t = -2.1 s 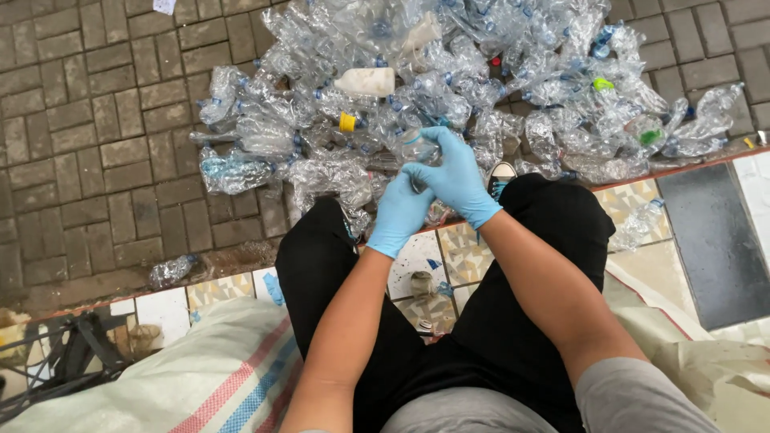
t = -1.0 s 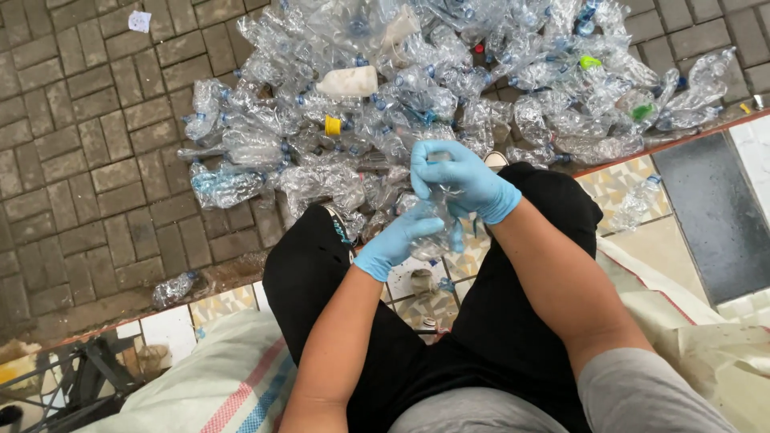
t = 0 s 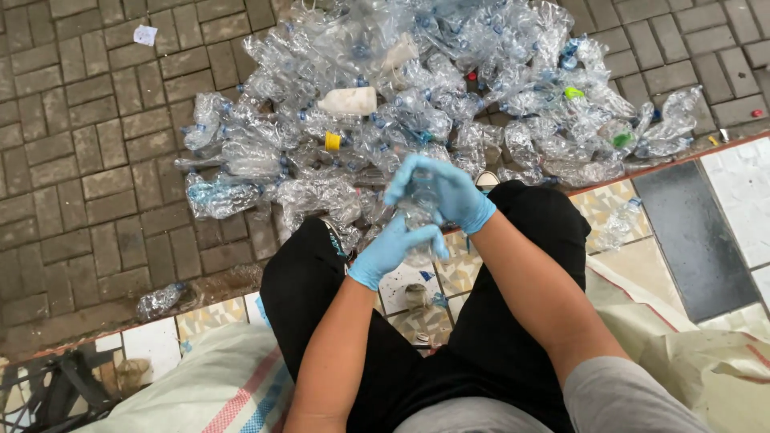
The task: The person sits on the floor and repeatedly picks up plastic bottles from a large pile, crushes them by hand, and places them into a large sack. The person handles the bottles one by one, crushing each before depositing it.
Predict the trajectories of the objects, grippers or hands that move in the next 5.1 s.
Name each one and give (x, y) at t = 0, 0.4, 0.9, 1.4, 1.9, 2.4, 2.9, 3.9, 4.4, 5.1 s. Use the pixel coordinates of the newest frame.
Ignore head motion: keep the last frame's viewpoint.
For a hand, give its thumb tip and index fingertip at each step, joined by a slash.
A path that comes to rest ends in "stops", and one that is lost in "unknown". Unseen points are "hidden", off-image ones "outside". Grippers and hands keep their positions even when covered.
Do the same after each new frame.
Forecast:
clear plastic bottle: (419, 214) (432, 227) (425, 216) (402, 204) (527, 323) outside hidden hidden hidden hidden
left hand: (439, 229)/(441, 241) (445, 235)/(456, 228) (447, 230)/(443, 218) (437, 229)/(431, 217) (433, 251)/(440, 232) (412, 224)/(410, 223) (415, 235)/(414, 235) (434, 232)/(434, 223) (352, 156)/(346, 135) (313, 169)/(278, 137)
right hand: (428, 163)/(401, 180) (435, 149)/(414, 191) (402, 164)/(408, 192) (379, 185)/(396, 199) (497, 306)/(507, 312) outside outside (615, 310)/(636, 282) (429, 181)/(432, 169) (396, 156)/(408, 140)

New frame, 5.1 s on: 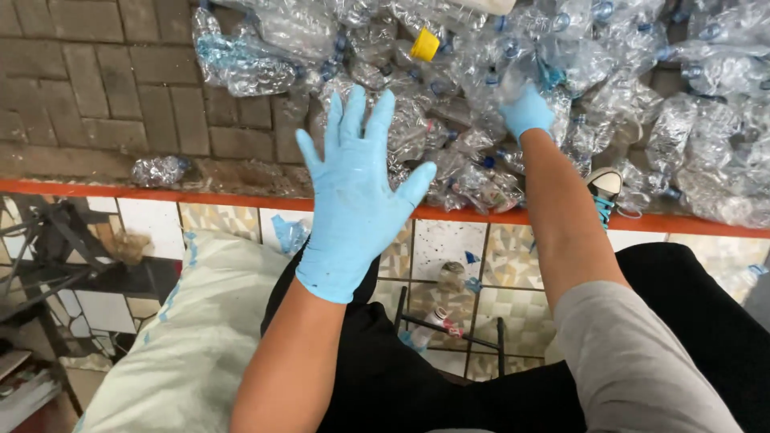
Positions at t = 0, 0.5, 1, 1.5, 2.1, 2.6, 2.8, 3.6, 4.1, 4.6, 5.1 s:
clear plastic bottle with blue neck ring: (517, 79) (480, 131) (551, 301) (505, 360) (504, 324) outside (533, 408) (524, 391) (540, 390) (535, 393) outside
left hand: (427, 171)/(386, 94) (458, 173)/(418, 111) (525, 297)/(486, 235) (494, 317)/(503, 334) (496, 336)/(508, 303) outside (518, 392)/(542, 393) (536, 400)/(534, 404) (532, 396)/(533, 398) (546, 415)/(526, 390) outside
right hand: (505, 104)/(531, 85) (500, 145)/(484, 130) (572, 395)/(556, 422) (502, 402)/(502, 393) (497, 380)/(525, 337) outside (564, 397)/(554, 396) (569, 358)/(519, 354) (610, 333)/(560, 342) (547, 368)/(537, 372) outside

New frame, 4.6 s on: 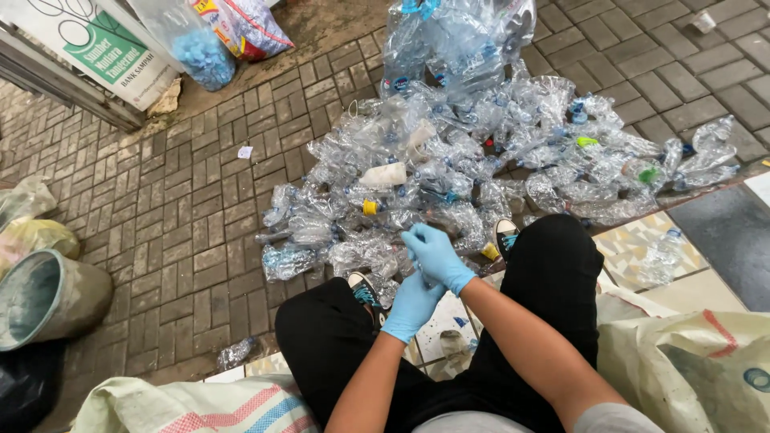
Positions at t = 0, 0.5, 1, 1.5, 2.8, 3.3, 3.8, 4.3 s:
clear plastic bottle with blue neck ring: (426, 269) (402, 293) (417, 300) (417, 270) (414, 295) (413, 292) (418, 283) (417, 280)
left hand: (447, 288)/(437, 287) (407, 300)/(421, 317) (412, 292)/(426, 306) (431, 281)/(429, 287) (425, 292)/(426, 295) (390, 277)/(421, 288) (405, 275)/(425, 298) (413, 285)/(428, 290)
right hand: (405, 235)/(409, 246) (408, 269)/(370, 246) (403, 267)/(408, 274) (403, 263)/(408, 254) (402, 281)/(408, 280) (407, 276)/(411, 273) (413, 270)/(421, 268) (421, 270)/(424, 266)

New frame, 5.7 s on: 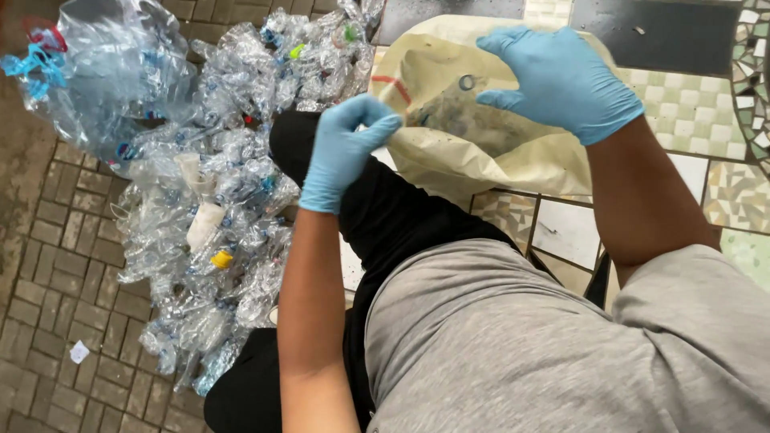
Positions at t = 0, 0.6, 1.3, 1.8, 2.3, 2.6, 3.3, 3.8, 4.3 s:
clear plastic bottle with blue neck ring: hidden hidden hidden hidden (253, 227) (225, 217) (267, 266) (282, 245) (276, 254)
left hand: (395, 123)/(388, 125) (168, 238)/(195, 194) (142, 336)/(143, 310) (95, 368)/(117, 346) (149, 322)/(133, 306) (210, 255)/(172, 255) (274, 282)/(278, 241) (298, 238)/(294, 238) (307, 247)/(300, 242)
right hand: (485, 96)/(483, 36) (330, 185)/(299, 163) (297, 256)/(304, 253) (276, 239)/(265, 231) (252, 228)/(251, 222) (222, 207)/(220, 195) (250, 247)/(232, 249) (268, 253)/(263, 239) (260, 265)/(252, 249)

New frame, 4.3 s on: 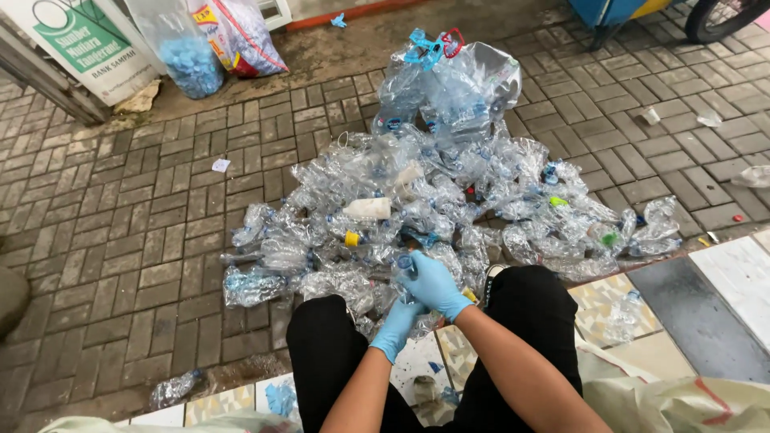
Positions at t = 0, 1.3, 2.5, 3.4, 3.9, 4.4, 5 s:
clear plastic bottle with blue neck ring: (409, 286) (402, 286) (423, 321) (412, 304) (428, 299) (519, 299) outside
left hand: (429, 308)/(427, 297) (413, 302)/(413, 290) (434, 301)/(439, 315) (425, 310)/(427, 307) (427, 308)/(420, 292) (427, 315)/(420, 297) (424, 321)/(421, 307)
right hand: (398, 283)/(407, 265) (393, 286)/(402, 260) (413, 253)/(412, 270) (402, 297)/(398, 276) (430, 280)/(434, 254) (550, 288)/(570, 259) outside

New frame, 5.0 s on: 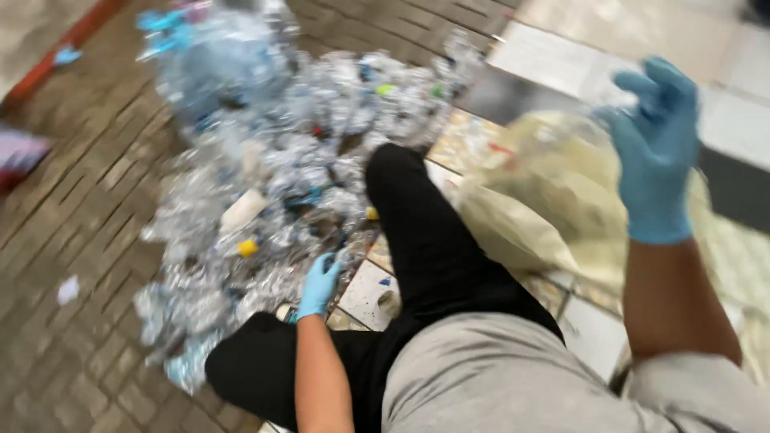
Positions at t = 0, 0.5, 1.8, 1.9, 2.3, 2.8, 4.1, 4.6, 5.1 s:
clear plastic bottle with blue neck ring: hidden hidden hidden hidden hidden hidden (238, 234) (287, 267) (289, 273)
left hand: (340, 265)/(333, 257) (339, 264)/(336, 259) (252, 227)/(246, 220) (235, 229)/(228, 223) (232, 253)/(227, 255) (247, 270)/(238, 264) (269, 258)/(250, 235) (287, 277)/(319, 256) (266, 279)/(312, 249)
right hand: (613, 121)/(651, 69) (609, 130)/(637, 70) (306, 238)/(288, 205) (300, 255)/(286, 234) (317, 267)/(321, 265) (290, 216)/(276, 199) (225, 222)/(220, 213) (267, 231)/(237, 244) (257, 231)/(246, 246)

